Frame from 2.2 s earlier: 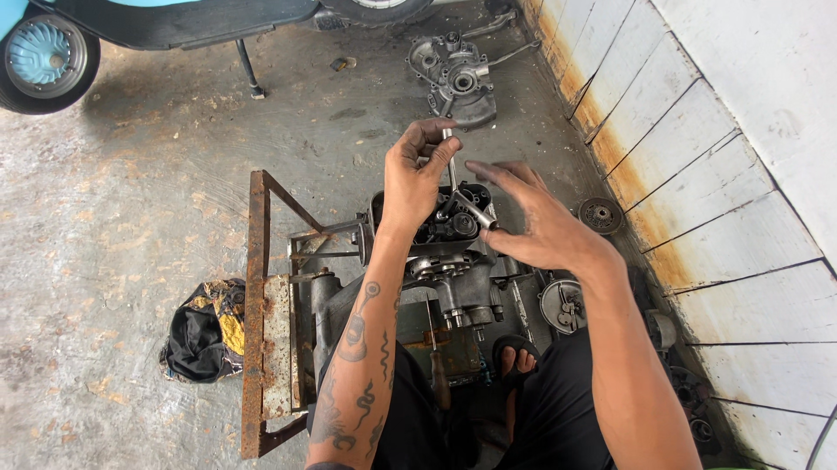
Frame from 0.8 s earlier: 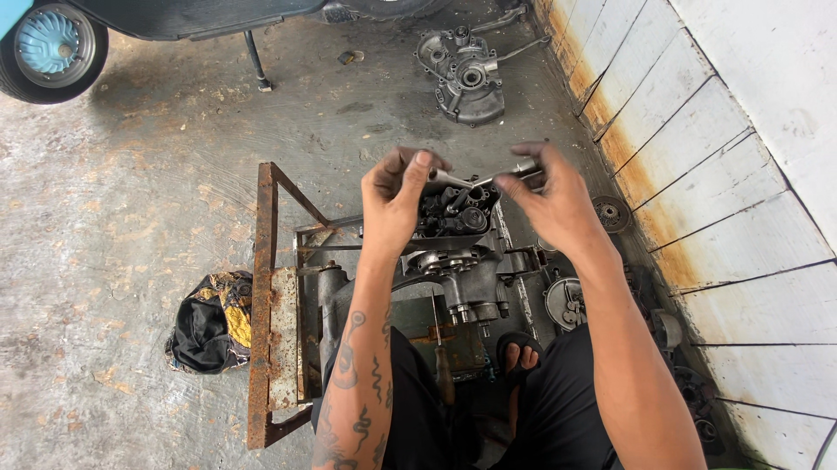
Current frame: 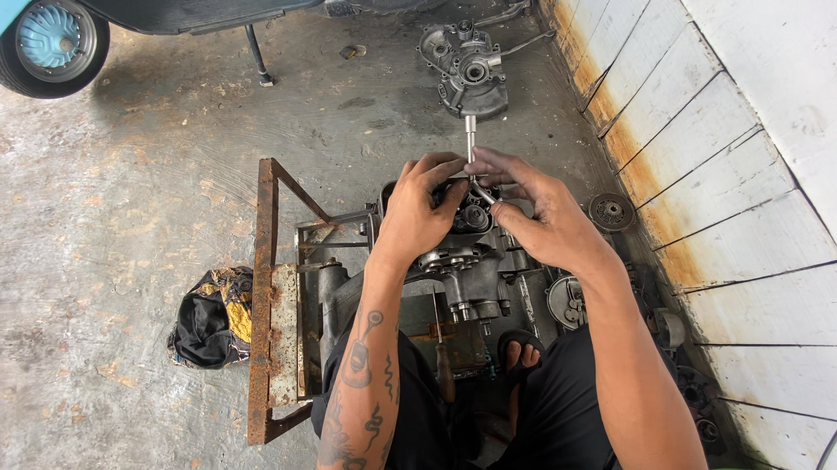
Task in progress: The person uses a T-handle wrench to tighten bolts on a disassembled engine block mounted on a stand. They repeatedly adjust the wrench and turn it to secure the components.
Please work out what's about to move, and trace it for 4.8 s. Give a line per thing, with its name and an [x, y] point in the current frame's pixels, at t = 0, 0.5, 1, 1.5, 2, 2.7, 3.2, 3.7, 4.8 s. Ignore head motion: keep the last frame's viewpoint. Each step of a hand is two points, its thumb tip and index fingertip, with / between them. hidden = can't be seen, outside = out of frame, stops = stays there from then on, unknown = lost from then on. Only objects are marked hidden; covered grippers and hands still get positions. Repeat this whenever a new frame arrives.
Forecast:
left hand: [461, 183]/[465, 162] [435, 175]/[453, 151] [442, 178]/[449, 180] [470, 190]/[480, 176] [460, 199]/[479, 185] [467, 193]/[473, 185] [474, 195]/[463, 192] [476, 196]/[463, 195] [482, 199]/[469, 196]
right hand: [490, 211]/[471, 148] [510, 201]/[498, 183] [504, 169]/[523, 148] [486, 178]/[524, 128] [446, 228]/[442, 205] [525, 171]/[534, 155] [522, 172]/[522, 178] [549, 154]/[551, 148] [511, 167]/[535, 136]

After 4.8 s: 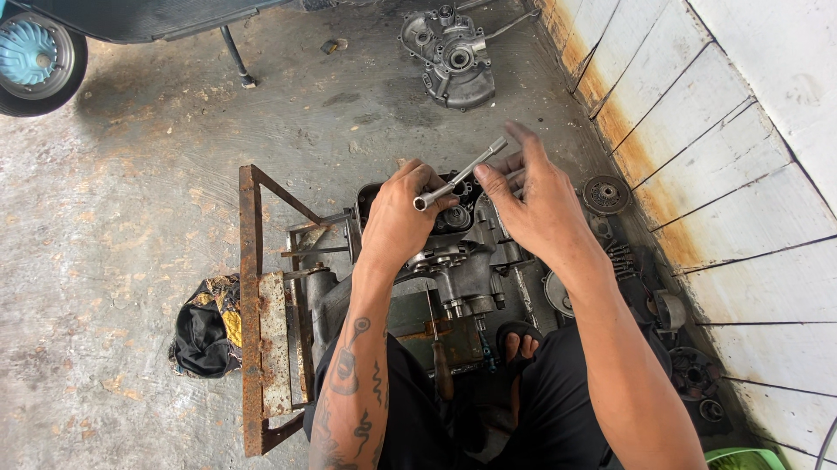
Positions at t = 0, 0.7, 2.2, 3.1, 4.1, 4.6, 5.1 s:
right hand: [481, 163]/[506, 128] [496, 157]/[493, 146] [525, 137]/[517, 127] [534, 135]/[520, 126] [528, 136]/[511, 130] [526, 137]/[514, 130] [522, 141]/[510, 133]

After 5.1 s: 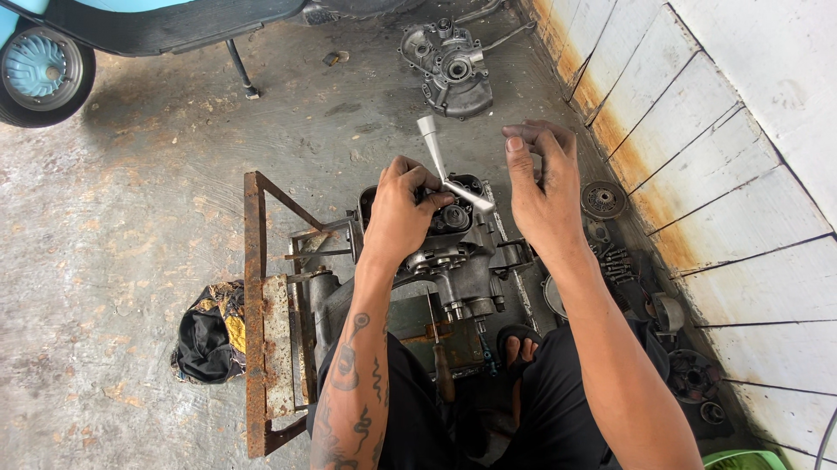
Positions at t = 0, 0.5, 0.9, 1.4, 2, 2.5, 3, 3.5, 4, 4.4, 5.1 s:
Y-shaped steel socket wrench: [445, 180] [445, 183] [454, 179] [452, 182] [445, 175] [432, 162] [410, 161] [403, 215] [478, 389] [464, 384] [490, 382]
left hand: [452, 196]/[437, 190] [452, 197]/[440, 189] [452, 196]/[445, 190] [456, 196]/[444, 191] [453, 191]/[433, 187] [440, 176]/[424, 177] [424, 165]/[418, 167] [420, 220]/[424, 222] [487, 404]/[484, 396] [462, 401]/[462, 394] [445, 377]/[432, 376]
right hand: [516, 142]/[505, 135] [513, 140]/[504, 135] [507, 145]/[499, 137] [487, 154]/[482, 146] [486, 154]/[493, 129] [479, 163]/[483, 140] [473, 184]/[473, 177] [480, 195]/[472, 187] [485, 424]/[496, 418] [462, 391]/[467, 405] [472, 391]/[464, 399]

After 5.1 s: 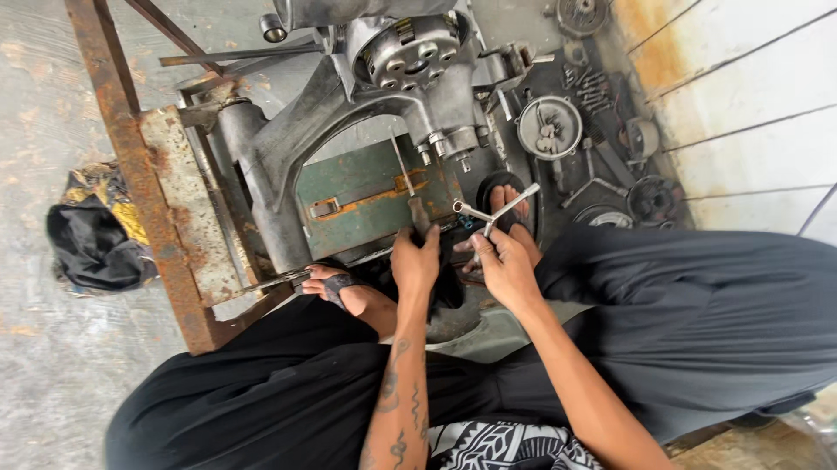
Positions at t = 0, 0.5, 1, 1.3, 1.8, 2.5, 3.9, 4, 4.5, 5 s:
Y-shaped steel socket wrench: [492, 219] [571, 214] [560, 189] [547, 189] [526, 174] [509, 194] [496, 180] [492, 187] [488, 186] hidden
wooden-handled screwdriver: [413, 197] [536, 204] [556, 171] [530, 175] [529, 155] [513, 166] [541, 165] stops
left hand: [433, 226]/[412, 230] [533, 255]/[522, 237] [532, 223]/[525, 218] [504, 226]/[500, 226] [505, 193]/[492, 199] [496, 214]/[486, 219] [489, 229]/[474, 230] [500, 228]/[487, 231] [533, 200]/[517, 202] outside
right hand: [471, 233]/[461, 243] [553, 208]/[532, 207] [550, 190]/[552, 194] [537, 197]/[539, 197] [509, 187]/[513, 196] [501, 201]/[506, 203] [494, 188]/[491, 194] [491, 196]/[487, 201] [500, 207]/[505, 208] [524, 95]/[518, 110]

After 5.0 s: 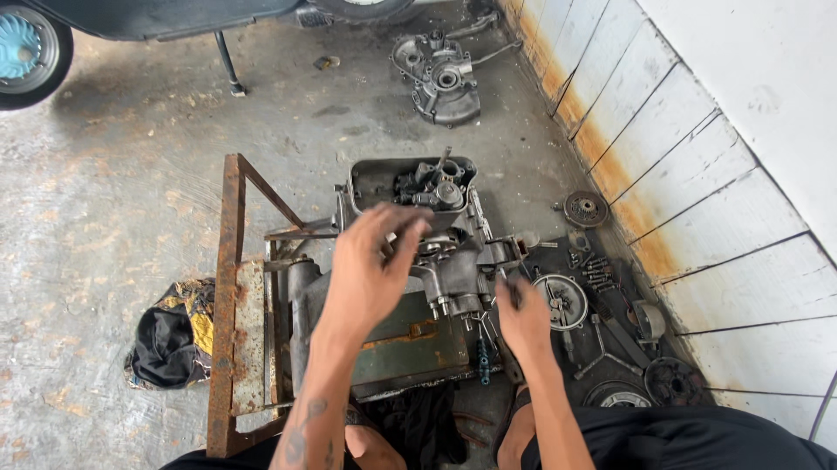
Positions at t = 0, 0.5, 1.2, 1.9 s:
left hand: [417, 223]/[429, 217] [397, 196]/[409, 194] [401, 196]/[411, 198] [413, 191]/[414, 200]
right hand: [497, 280]/[499, 288] [452, 177]/[443, 176] [431, 183]/[429, 186] [431, 177]/[433, 180]

